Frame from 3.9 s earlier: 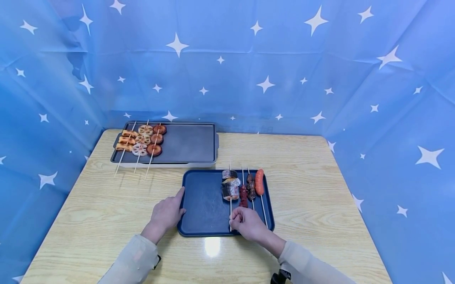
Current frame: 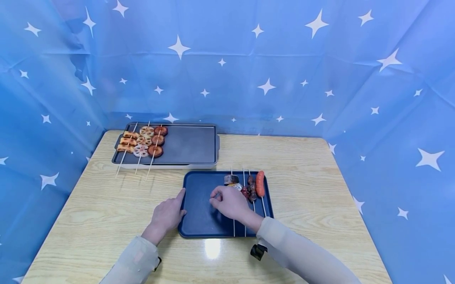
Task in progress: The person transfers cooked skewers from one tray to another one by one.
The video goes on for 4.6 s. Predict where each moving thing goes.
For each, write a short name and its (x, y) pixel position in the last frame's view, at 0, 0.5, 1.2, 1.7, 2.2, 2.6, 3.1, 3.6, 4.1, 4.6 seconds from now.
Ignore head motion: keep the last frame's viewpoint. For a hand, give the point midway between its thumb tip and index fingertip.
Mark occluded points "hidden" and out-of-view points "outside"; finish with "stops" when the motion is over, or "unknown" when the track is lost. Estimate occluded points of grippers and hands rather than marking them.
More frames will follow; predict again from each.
brown mushroom skewer: (158, 140) (158, 140) (158, 140) (158, 140) (158, 140) (158, 140) (160, 139) (168, 140) (178, 137) (185, 135)
left hand: (190, 200) (191, 200) (191, 201) (191, 201) (186, 208) (183, 212) (187, 205) (191, 201) stops
right hand: (216, 201) (203, 189) (177, 176) (161, 174) (159, 174) (156, 174) (163, 173) (172, 174) (184, 175) (192, 177)

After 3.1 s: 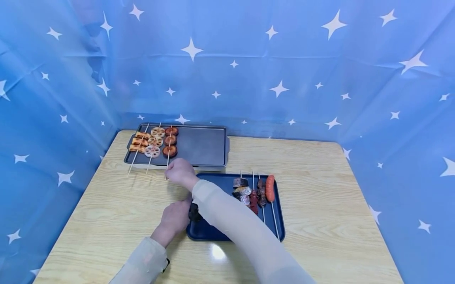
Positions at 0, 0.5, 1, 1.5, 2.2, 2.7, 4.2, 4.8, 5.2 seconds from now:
brown mushroom skewer: (171, 140) (178, 142) (189, 138) (195, 137) (203, 138) (212, 147) (218, 179) (220, 189) (221, 193)
right hand: (173, 175) (182, 176) (194, 177) (202, 179) (212, 184) (220, 193) (229, 233) (232, 244) (233, 246)

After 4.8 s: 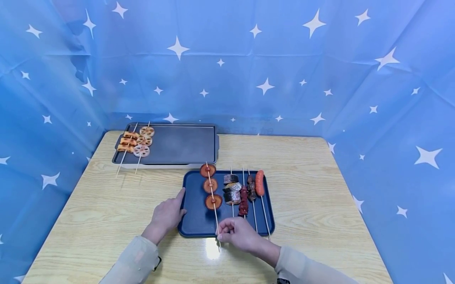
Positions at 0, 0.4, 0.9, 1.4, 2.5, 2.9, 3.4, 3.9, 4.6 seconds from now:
right hand: (223, 238) (224, 240) (224, 237) (222, 234) (223, 234) (226, 229) (240, 205) (264, 187) (276, 199)

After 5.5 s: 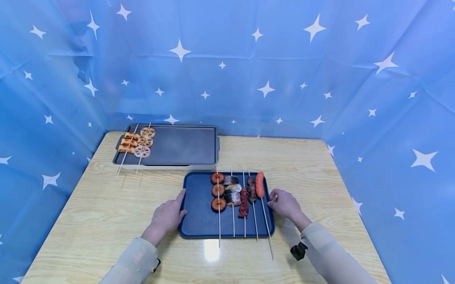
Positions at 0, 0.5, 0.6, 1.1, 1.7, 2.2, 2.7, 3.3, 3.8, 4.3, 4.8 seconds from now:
lotus root skewer: (145, 141) (145, 141) (145, 141) (145, 141) (145, 141) (145, 141) (145, 141) (147, 142) (149, 144) (151, 143) (171, 156)
left hand: (191, 201) (188, 201) (186, 199) (170, 186) (157, 184) (152, 180) (145, 171) (146, 167) (151, 169) (161, 175) (179, 196)

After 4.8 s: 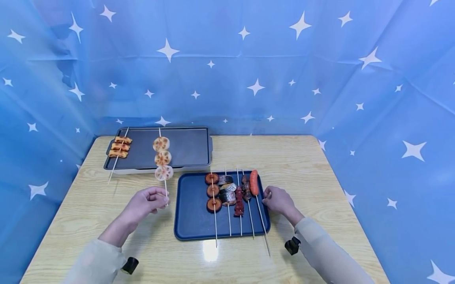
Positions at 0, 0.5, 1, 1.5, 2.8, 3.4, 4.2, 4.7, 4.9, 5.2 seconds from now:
lotus root skewer: (163, 158) (183, 182) (192, 198) (197, 201) stops
left hand: (174, 198) (188, 226) (192, 243) (198, 243) (208, 241) (208, 241) (206, 239) (205, 238) (203, 234) (190, 220)

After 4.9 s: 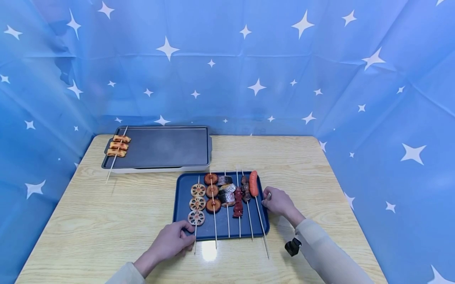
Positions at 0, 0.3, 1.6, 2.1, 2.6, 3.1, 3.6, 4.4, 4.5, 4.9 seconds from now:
yellow sauced tofu skewer: (119, 146) (119, 146) (119, 146) (122, 145) (123, 145) (127, 143) (135, 143) (152, 156) (159, 158) (173, 167)
left hand: (201, 236) (188, 221) (111, 176) (112, 179) (121, 177) (127, 175) (142, 182) (161, 200) (164, 204) (173, 216)

